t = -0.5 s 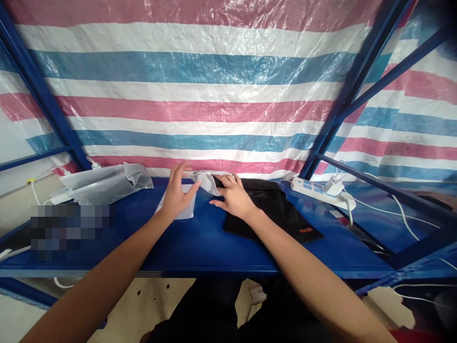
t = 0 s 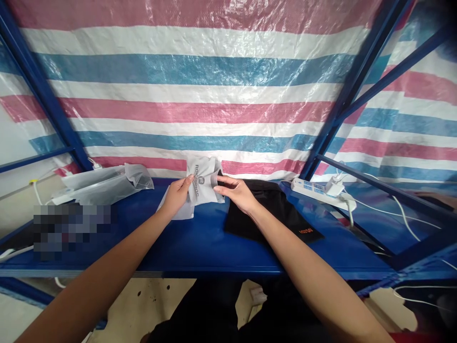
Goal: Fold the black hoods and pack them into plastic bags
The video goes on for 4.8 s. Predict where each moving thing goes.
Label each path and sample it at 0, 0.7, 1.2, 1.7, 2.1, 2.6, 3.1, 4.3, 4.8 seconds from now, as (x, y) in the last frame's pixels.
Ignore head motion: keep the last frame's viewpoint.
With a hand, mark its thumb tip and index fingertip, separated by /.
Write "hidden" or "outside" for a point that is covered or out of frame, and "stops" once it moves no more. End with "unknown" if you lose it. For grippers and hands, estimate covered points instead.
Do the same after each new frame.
frosted plastic zip bag with logo: (204, 179) (196, 181) (179, 190) (180, 196) stops
black hood with orange logo: (213, 179) (222, 182) (247, 174) (253, 200) (254, 205) (253, 206) (256, 183) (246, 209) (261, 212)
left hand: (193, 177)/(196, 185) (188, 171)/(184, 183) (178, 181)/(171, 177) (183, 189)/(181, 183) (189, 198)/(184, 189) (194, 190)/(192, 182) (235, 206)/(234, 191) (227, 216)/(221, 208) (230, 227)/(225, 217)
right hand: (214, 189)/(213, 178) (224, 178)/(228, 174) (258, 161)/(256, 165) (254, 176)/(256, 180) (248, 185)/(250, 186) (252, 187)/(254, 187) (274, 158)/(270, 158) (255, 188)/(264, 184) (262, 169)/(264, 165)

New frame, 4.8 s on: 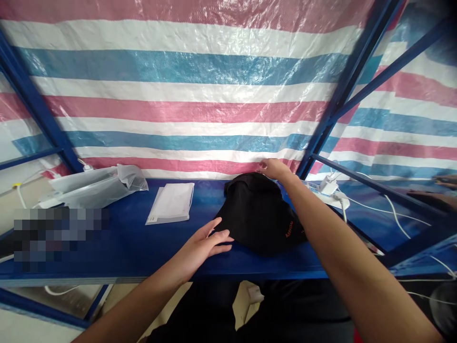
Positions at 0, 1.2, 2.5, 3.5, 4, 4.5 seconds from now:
frosted plastic zip bag with logo: (173, 201) hidden (175, 206) (168, 211) stops
frosted plastic zip bag: (130, 177) (130, 177) (130, 177) (130, 177) (133, 178) (169, 168)
right hand: (258, 169)/(260, 165) (202, 201)/(187, 191) (196, 206)/(190, 201) (195, 208)/(189, 207) stops

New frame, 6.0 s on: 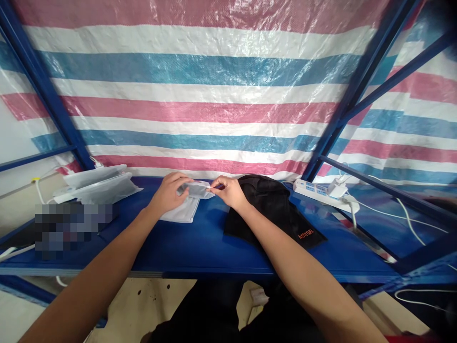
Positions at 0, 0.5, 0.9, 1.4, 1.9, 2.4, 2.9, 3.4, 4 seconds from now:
frosted plastic zip bag: (196, 190) (199, 191) (203, 186) (200, 188) (204, 191) (204, 181) (195, 172) (178, 199) (165, 202)
black hood with orange logo: (196, 191) (200, 188) (203, 187) (201, 187) (209, 191) (209, 181) (214, 166) (228, 167) (209, 181)
left hand: (190, 187)/(195, 182) (202, 192)/(205, 191) (182, 180)/(183, 181) (187, 183)/(190, 183) (196, 188)/(198, 189) (189, 177)/(185, 164) (182, 171)/(185, 177) (179, 186)/(174, 182) (196, 184)/(200, 179)
right hand: (207, 188)/(212, 189) (207, 191)/(204, 194) (220, 179)/(223, 181) (212, 187)/(208, 185) (214, 199)/(206, 185) (206, 189)/(209, 184) (217, 174)/(217, 174) (243, 162)/(230, 166) (219, 175)/(214, 176)

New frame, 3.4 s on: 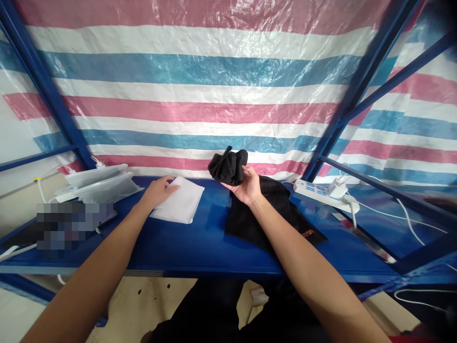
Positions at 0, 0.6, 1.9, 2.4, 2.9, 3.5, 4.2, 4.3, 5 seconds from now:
frosted plastic zip bag: (179, 199) (166, 201) (166, 201) (166, 201) (166, 201) (173, 204) (190, 196) stops
black hood with orange logo: (228, 167) (210, 181) (250, 203) (261, 207) (259, 209) (269, 204) stops
left hand: (180, 186)/(174, 182) (197, 184)/(201, 179) (260, 248)/(253, 226) (268, 252)/(270, 227) (286, 252)/(297, 246) (172, 200)/(169, 195) (191, 196)/(187, 192) (193, 197)/(191, 193) (182, 206)/(187, 191)
right hand: (244, 163)/(231, 166) (220, 175)/(215, 176) (258, 173)/(248, 172) (293, 182)/(288, 183) (236, 184)/(230, 180) (202, 207)/(188, 200) (212, 198)/(201, 194) stops

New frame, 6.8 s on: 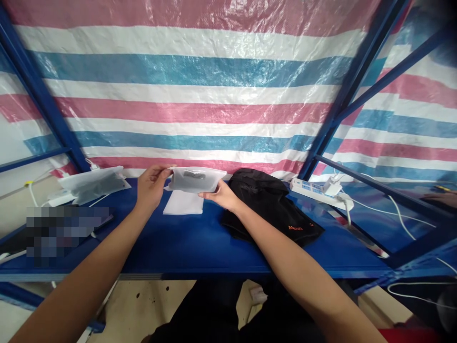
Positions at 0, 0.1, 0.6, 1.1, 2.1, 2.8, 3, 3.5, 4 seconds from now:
frosted plastic zip bag with label: (196, 179) (197, 179) (198, 179) (193, 186) (201, 187) (199, 182) (200, 183) (193, 178) (179, 183)
black hood: (194, 180) (195, 180) (198, 180) (199, 183) (202, 189) (203, 184) (202, 184) (209, 174) (235, 169)
left hand: (168, 169)/(168, 167) (172, 171)/(172, 167) (184, 179)/(188, 174) (194, 190)/(199, 190) (191, 189)/(198, 180) (192, 183)/(182, 160) (189, 179)/(193, 183) (181, 173)/(178, 186) (172, 172)/(170, 181)

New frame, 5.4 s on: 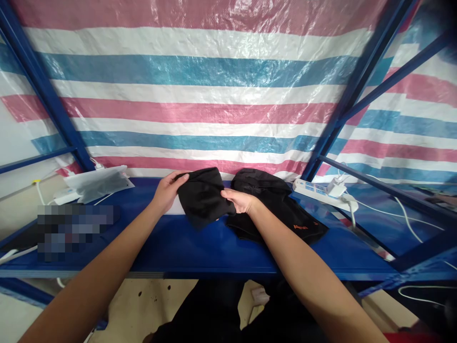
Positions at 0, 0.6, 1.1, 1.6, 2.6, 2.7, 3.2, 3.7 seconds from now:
frosted plastic zip bag with label: (176, 205) (176, 205) (176, 205) (176, 205) (176, 205) (176, 205) (183, 196) (188, 195)
black hood: (204, 196) (201, 214) (189, 189) (258, 193) (265, 203) (266, 202) (271, 202) (271, 202)
left hand: (189, 176)/(189, 173) (177, 168)/(177, 165) (142, 154)/(138, 146) (264, 274)/(272, 250) (322, 257)/(311, 247) (312, 246)/(304, 236) (188, 189)/(181, 180) (193, 193)/(184, 186)
right hand: (217, 190)/(212, 201) (214, 207)/(204, 199) (229, 207)/(218, 199) unknown

